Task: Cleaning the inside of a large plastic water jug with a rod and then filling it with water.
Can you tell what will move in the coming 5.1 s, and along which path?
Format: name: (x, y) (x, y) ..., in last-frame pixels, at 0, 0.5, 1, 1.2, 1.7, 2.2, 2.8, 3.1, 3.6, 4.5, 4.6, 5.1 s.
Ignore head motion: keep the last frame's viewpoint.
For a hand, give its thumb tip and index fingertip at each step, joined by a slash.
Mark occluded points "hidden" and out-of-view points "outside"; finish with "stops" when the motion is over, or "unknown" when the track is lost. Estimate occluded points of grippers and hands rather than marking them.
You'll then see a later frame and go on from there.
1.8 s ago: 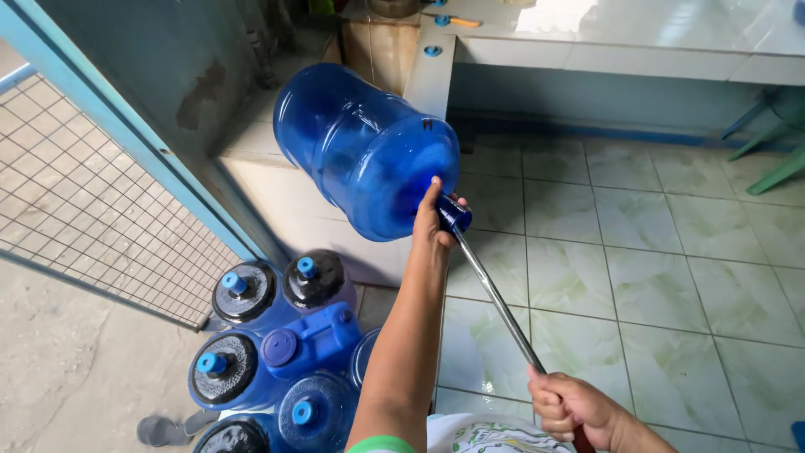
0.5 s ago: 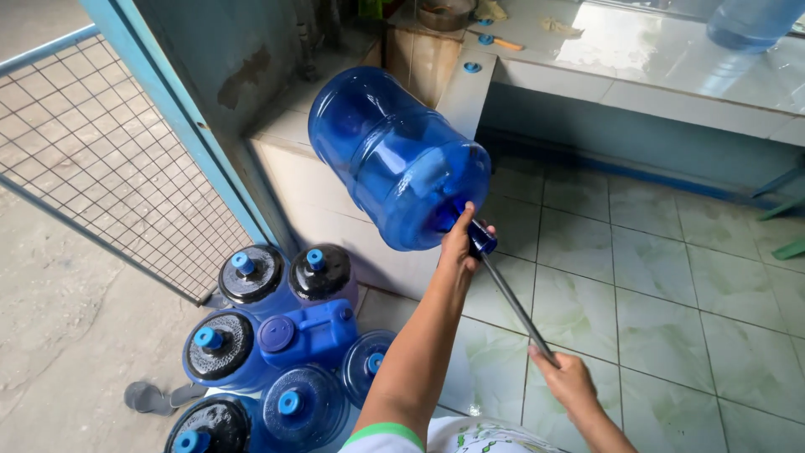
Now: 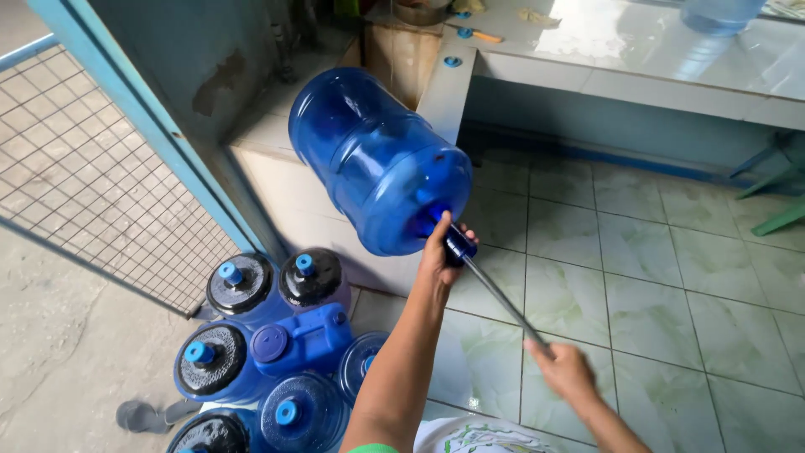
large blue plastic water jug: (380, 161) (378, 171) (405, 158) (400, 160) (390, 164) (391, 163) (387, 161) (406, 150) (399, 152) (381, 159) (379, 158) (376, 155)
long metal brush with red handle: (493, 292) (498, 303) (495, 292) (485, 302) (508, 309) (498, 293) (533, 281) (518, 304) (574, 279) (545, 267) (520, 283) (520, 271)
left hand: (450, 217)/(456, 223) (456, 214)/(459, 221) (465, 216)/(467, 224) (466, 215)/(467, 219) (459, 201)/(461, 209) (447, 202)/(463, 212) (455, 190)/(465, 205) (456, 183)/(466, 196) (471, 188)/(473, 199) (437, 172)/(455, 188) (438, 175)/(451, 185) (432, 174)/(446, 184)
right hand: (528, 344)/(549, 369) (523, 363)/(542, 392) (533, 356)/(555, 384) (512, 376)/(532, 408) (546, 387)/(564, 411) (539, 379)/(557, 406) (576, 365)/(601, 392) (568, 393)/(585, 418) (665, 338)/(681, 348) (615, 322)/(642, 333) (578, 355)/(603, 375) (589, 336)/(613, 347)

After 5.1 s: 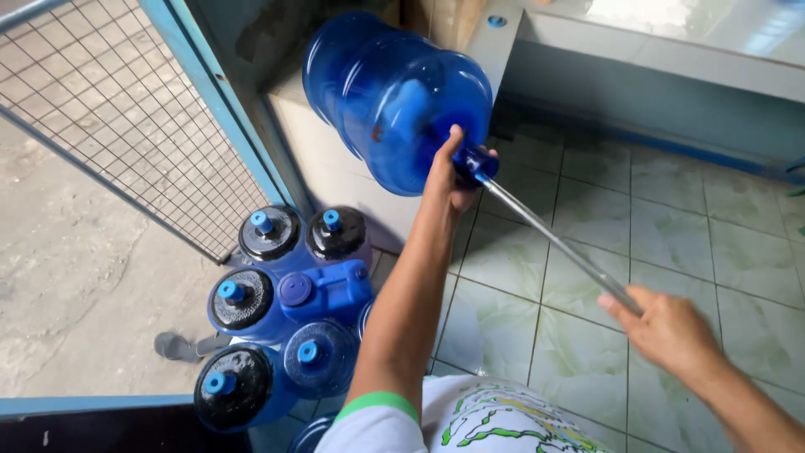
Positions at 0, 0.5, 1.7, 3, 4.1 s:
large blue plastic water jug: (398, 104) (384, 105) (388, 102) (411, 101) (460, 93)
long metal brush with red handle: (543, 232) (565, 198) (516, 233) (580, 195) (624, 247)
left hand: (455, 126)/(470, 138) (435, 107)/(459, 123) (434, 125)/(451, 135) (475, 159)/(454, 126) (501, 183)/(533, 165)
right hand: (611, 299)/(637, 311) (669, 269)/(692, 276) (567, 310)/(587, 323) (650, 260)/(672, 272) (722, 322)/(771, 341)

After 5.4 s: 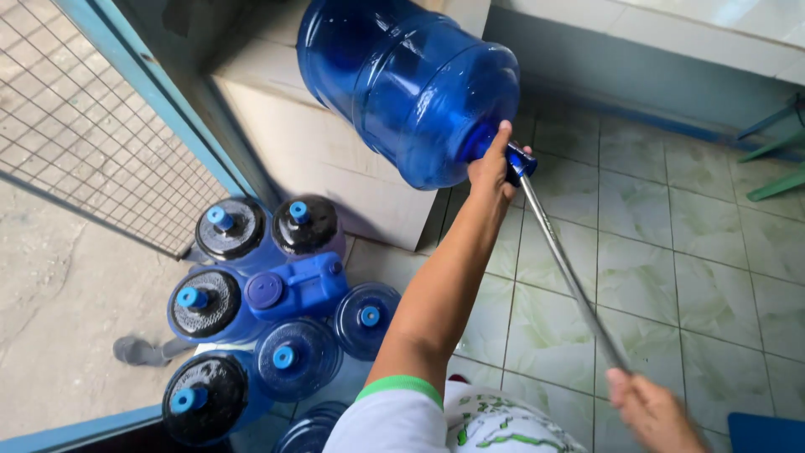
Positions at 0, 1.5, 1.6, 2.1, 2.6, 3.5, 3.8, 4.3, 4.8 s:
large blue plastic water jug: (409, 91) (437, 99) (441, 100) (429, 50) (410, 75) (408, 85) (416, 89) (451, 89) (435, 128)
long metal brush with red handle: (553, 245) (524, 155) (513, 152) (443, 37) (431, 93) (412, 84) (414, 97) (498, 131) (503, 200)
left hand: (507, 122)/(503, 133) (463, 104)/(488, 121) (469, 100)/(496, 115) (429, 80)/(451, 86) (448, 84)/(432, 53) (437, 116)/(427, 103) (449, 129)/(433, 101) (497, 139)/(488, 95) (514, 238)/(531, 226)
right hand: (630, 372)/(625, 398) (643, 234)/(573, 150) (493, 234)/(525, 121) (425, 25)/(440, 41) (441, 114)/(451, 139) (359, 135)/(418, 103) (364, 111)/(396, 131) (468, 88)/(473, 146) (544, 259)/(547, 281)

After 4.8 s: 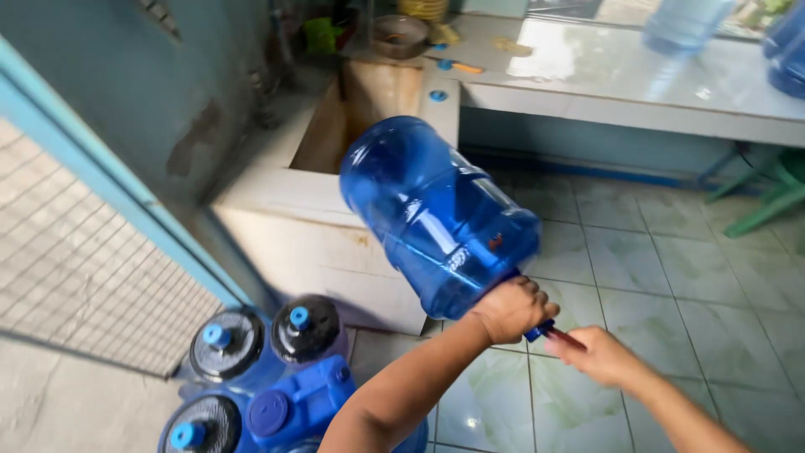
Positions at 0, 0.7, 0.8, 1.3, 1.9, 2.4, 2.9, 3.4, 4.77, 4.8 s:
large blue plastic water jug: (440, 216) (434, 207) (432, 203) (385, 175) (351, 239) (357, 129) (347, 111) (320, 145) stops
long metal brush with red handle: (509, 283) (487, 277) (483, 270) (516, 306) (496, 271) (465, 169) (410, 102) (408, 79) stops
left hand: (526, 324)/(542, 312) (507, 316)/(532, 301) (504, 316)/(528, 303) (469, 248)/(488, 230) (380, 248)/(379, 224) (415, 109)/(405, 77) (348, 65)/(325, 64) (309, 110)/(291, 112) (324, 124)/(301, 128) (324, 124)/(301, 127)
right hand: (556, 343)/(561, 366) (538, 334)/(549, 335) (543, 357)/(549, 365) (580, 387)/(565, 387) (575, 359)/(582, 358) (522, 223)/(525, 227) (472, 141)/(476, 137) (349, 88)/(344, 89) (347, 143)/(343, 139) (348, 146)/(343, 142)

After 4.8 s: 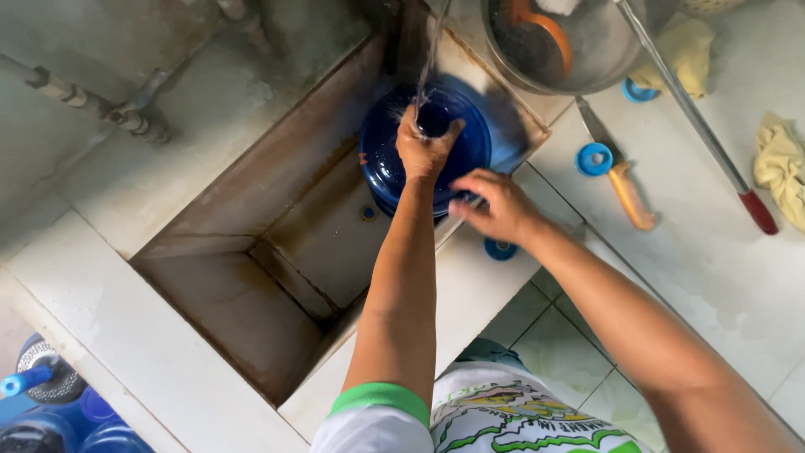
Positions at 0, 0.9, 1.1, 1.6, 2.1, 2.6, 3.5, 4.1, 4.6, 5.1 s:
large blue plastic water jug: (425, 148) (433, 152) (430, 151) (428, 156) (428, 158) (340, 200) (280, 170) (279, 134) (216, 186) (264, 152)
small blue jug cap: (594, 159) (596, 159) (615, 97) (596, 52) stops
left hand: (461, 119)/(427, 104) (464, 124)/(441, 110) (463, 126)/(439, 112) (464, 129)/(437, 114) (462, 130)/(437, 120) (131, 353)/(141, 307) (183, 331)/(207, 272) (332, 191)/(297, 180) (316, 194)/(273, 170) (268, 248)/(257, 212)
right hand: (454, 198)/(457, 182) (590, 167)/(588, 143) (607, 106)/(609, 73) (497, 134)/(494, 112) (470, 163)/(468, 145) (448, 140)/(470, 95) (310, 172)/(347, 62) (176, 307)/(1, 142) unknown

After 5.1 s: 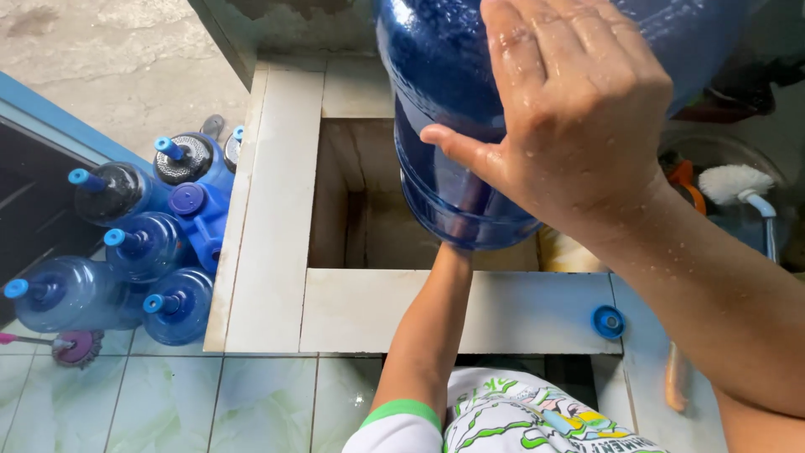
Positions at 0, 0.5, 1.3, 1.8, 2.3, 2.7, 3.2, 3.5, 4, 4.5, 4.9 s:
large blue plastic water jug: (509, 94) (487, 158) (530, 194) (534, 201) (532, 194) (535, 194) (533, 192) stops
left hand: (421, 167)/(424, 145) (335, 154)/(347, 152) (573, 152)/(545, 136) (554, 216)/(537, 157) (551, 203)/(531, 162) stops
right hand: (465, 141)/(509, 27) (592, 164)/(632, 155) (577, 165)/(591, 158) (565, 172)/(558, 172) (564, 177)/(560, 166) (566, 174)/(562, 163) (563, 170)/(559, 159) stops

